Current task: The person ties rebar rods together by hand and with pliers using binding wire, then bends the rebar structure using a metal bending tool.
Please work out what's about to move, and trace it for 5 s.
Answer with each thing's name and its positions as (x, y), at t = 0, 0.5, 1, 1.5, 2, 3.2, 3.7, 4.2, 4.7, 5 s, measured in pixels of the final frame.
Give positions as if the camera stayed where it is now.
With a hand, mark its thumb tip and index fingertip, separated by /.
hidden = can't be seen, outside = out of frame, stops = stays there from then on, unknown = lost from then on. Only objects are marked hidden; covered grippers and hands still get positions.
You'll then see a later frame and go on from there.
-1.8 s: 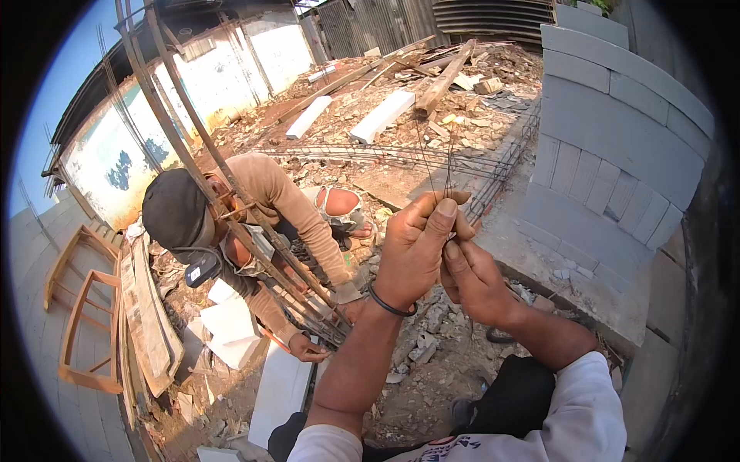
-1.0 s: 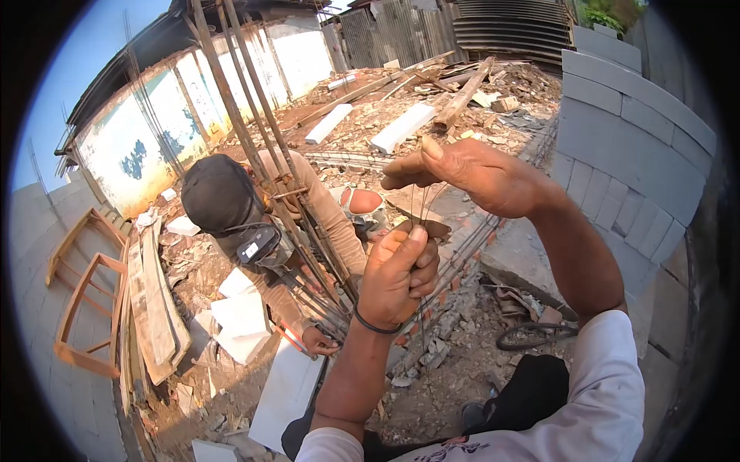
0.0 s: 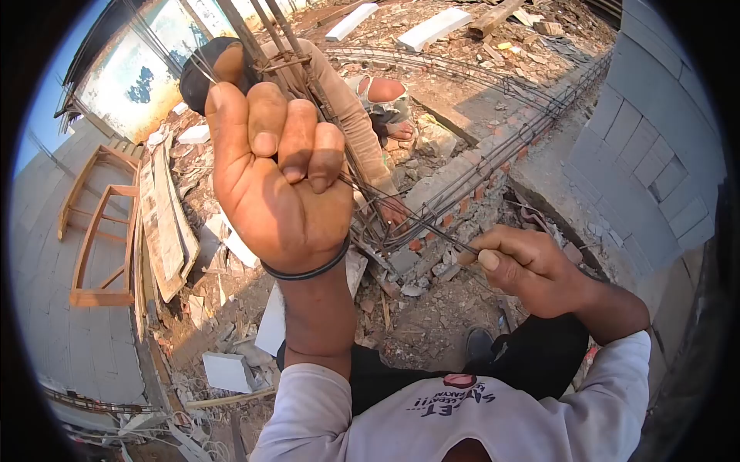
thin binding wire strands: (399, 210) (343, 272) (349, 284) (359, 345) (319, 229) (422, 229) (423, 228) (423, 307) (414, 348) (394, 239)
left hand: (213, 100)/(241, 46) (87, 227)/(84, 203) (182, 295)/(193, 269) (177, 294)/(186, 285) (174, 267)/(183, 256) (190, 252)/(203, 261) (187, 249)/(201, 254) (186, 243)/(201, 258) (177, 272)/(198, 282) (217, 281)/(226, 291)
right hand: (487, 259)/(460, 255) (559, 277)/(545, 258) (520, 225)/(489, 203) (526, 289)/(505, 282) (547, 209)/(538, 201) (555, 236)/(549, 237) (556, 224)/(555, 217) (562, 287)/(562, 285) (591, 298)/(586, 298) (607, 164)/(607, 155)

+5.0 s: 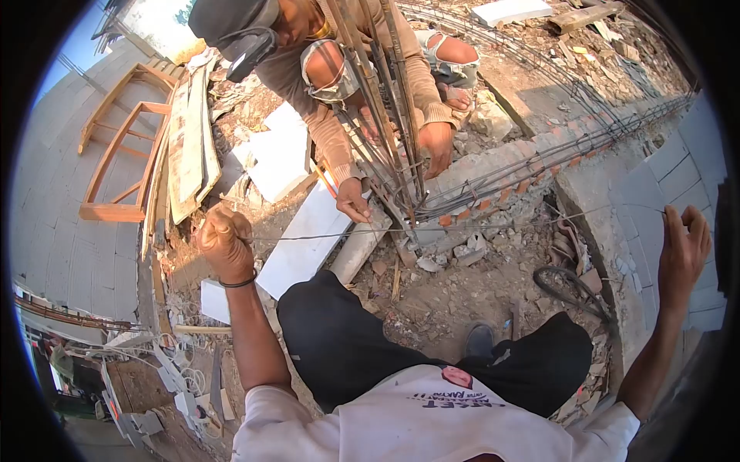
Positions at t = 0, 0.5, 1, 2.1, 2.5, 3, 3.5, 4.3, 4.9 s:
thin binding wire strands: (445, 225) (535, 282) (565, 302) (298, 224) (299, 219) (221, 236) (226, 265) (325, 341) (441, 321)
left hand: (223, 222)/(233, 233) (393, 305)/(390, 289) (295, 315)/(323, 195) (196, 263)/(201, 252) (219, 260)/(222, 254) (187, 258)/(188, 251) (159, 256)/(163, 251) (161, 226)/(172, 231) (307, 185)/(319, 211)

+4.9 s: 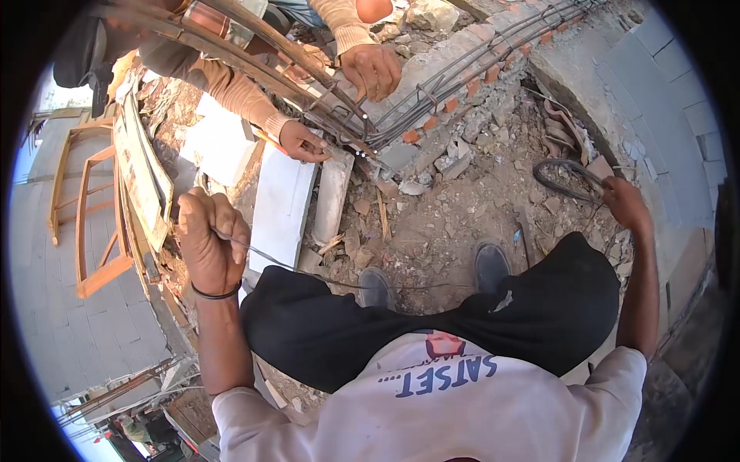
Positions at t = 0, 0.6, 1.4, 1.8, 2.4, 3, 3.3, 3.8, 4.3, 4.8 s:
thin binding wire strands: (416, 288) (442, 163) (390, 146) (386, 144) (378, 145) (374, 151) (373, 159) (378, 162) (378, 169) (374, 173)
left hand: (178, 199)/(209, 216) (366, 162)/(383, 177) (350, 151)/(355, 145) (349, 145)/(356, 153) (346, 140)/(347, 147) (346, 153)/(348, 152) (358, 160)/(359, 161) (372, 167)/(371, 168) (373, 160)/(376, 164) (375, 161)/(378, 165)
right hand: (596, 192)/(597, 193) (438, 170)/(432, 171) (406, 148)/(405, 144) (404, 143)/(406, 143) (391, 145)/(393, 143) (386, 157)/(386, 152) (379, 165)/(378, 160) (382, 158)/(384, 154) (387, 180)/(386, 175) (380, 188)/(381, 181)

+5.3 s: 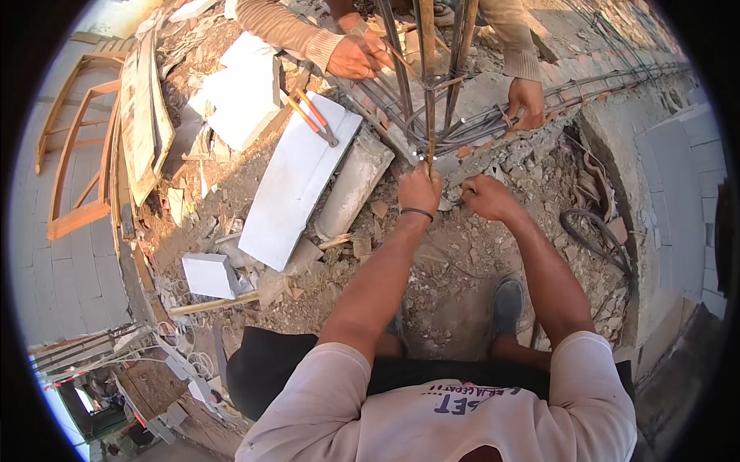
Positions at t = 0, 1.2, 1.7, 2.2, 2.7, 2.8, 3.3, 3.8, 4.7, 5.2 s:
thin binding wire strands: (451, 194) (414, 167) (422, 176) (425, 214) (422, 207) (421, 213) (421, 208) (418, 211) (434, 182) hidden
orange-handled pliers: (312, 119) (317, 126) (304, 169) (508, 259) (469, 234) (465, 227) (448, 211) (443, 211) (454, 219) (457, 220)
left hand: (433, 169)/(426, 172) (425, 165)/(427, 179) (429, 168)/(429, 170) (426, 176)/(423, 166) (426, 173)/(417, 156) (426, 174)/(418, 158) (429, 176)/(413, 157) (430, 176)/(414, 159) (458, 177)/(458, 185) (458, 181)/(459, 188)
right hand: (461, 193)/(464, 195) (329, 155)/(338, 153) (301, 180)/(309, 170) (478, 178)/(483, 186) (464, 234)/(460, 225) (462, 228)/(459, 216) (447, 219)/(451, 198) (439, 218)/(442, 200) (460, 237)/(449, 241) (454, 241)/(454, 242)

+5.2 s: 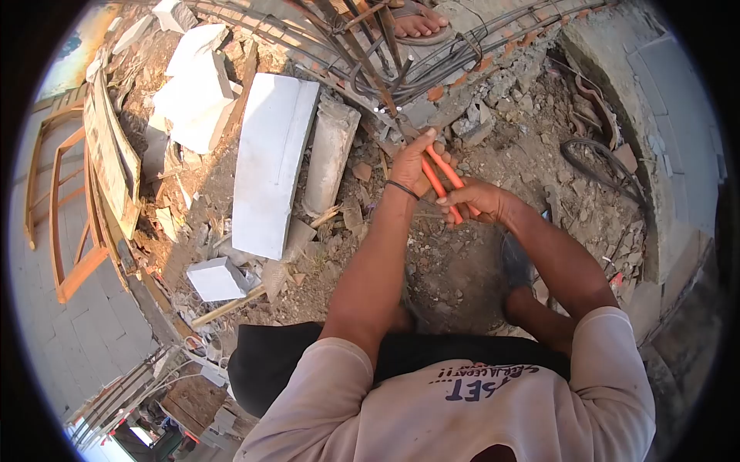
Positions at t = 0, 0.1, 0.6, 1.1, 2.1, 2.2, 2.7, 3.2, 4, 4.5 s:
orange-handled pliers: (439, 173) (442, 169) (459, 124) (447, 149) (439, 138) (438, 146) (444, 166) (441, 160) (453, 155) (458, 178)
left hand: (431, 129)/(434, 136) (437, 129)/(438, 135) (421, 96)/(431, 90) (432, 118)/(433, 127) (424, 106)/(426, 114) (420, 110)/(427, 116) (431, 115)/(434, 128) (423, 122)/(429, 128) (435, 112)/(444, 127) (428, 139)/(446, 152)
right hand: (440, 199)/(440, 199) (446, 196)/(448, 195) (467, 139)/(481, 147) (452, 175)/(458, 144) (450, 166)/(457, 159) (453, 173)/(459, 166) (450, 197)/(452, 179) (448, 183)/(454, 179) (471, 174)/(477, 153) (456, 192)/(459, 183)

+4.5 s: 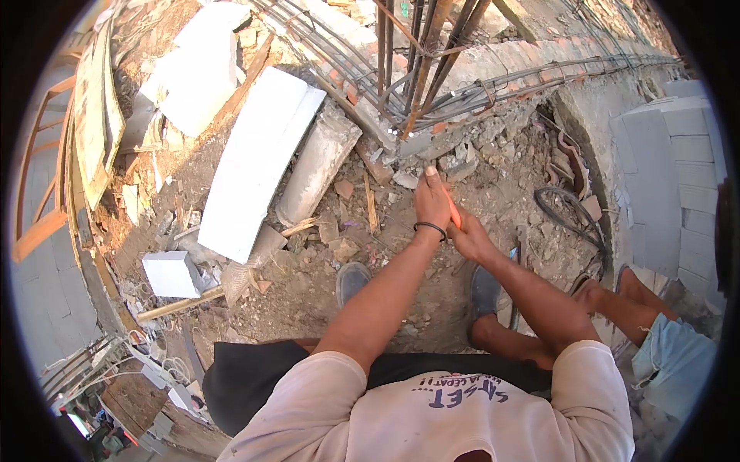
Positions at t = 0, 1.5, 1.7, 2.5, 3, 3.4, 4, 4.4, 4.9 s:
thin binding wire strands: hidden (412, 249) (433, 277) (533, 193) (544, 195) (640, 181) (492, 159) (478, 147) (478, 147)
orange-handled pliers: (450, 208) (437, 167) (503, 205) (523, 253) (523, 253) (523, 253) (523, 253) (523, 253) hidden
left hand: (431, 168)/(442, 183) (374, 178)/(385, 192) (391, 174)/(404, 185) (509, 147)/(506, 144) (514, 194)/(518, 191) (618, 186)/(613, 170) (464, 151)/(455, 146) (453, 158)/(433, 138) (459, 147)/(454, 142)
right hand: (445, 220)/(448, 212) (485, 191)/(483, 171) (541, 230)/(544, 208) (541, 198)/(533, 204) (570, 206)/(567, 215) (650, 216)/(641, 224) (500, 168)/(498, 178) (493, 155)/(491, 157) (507, 160)/(504, 158)

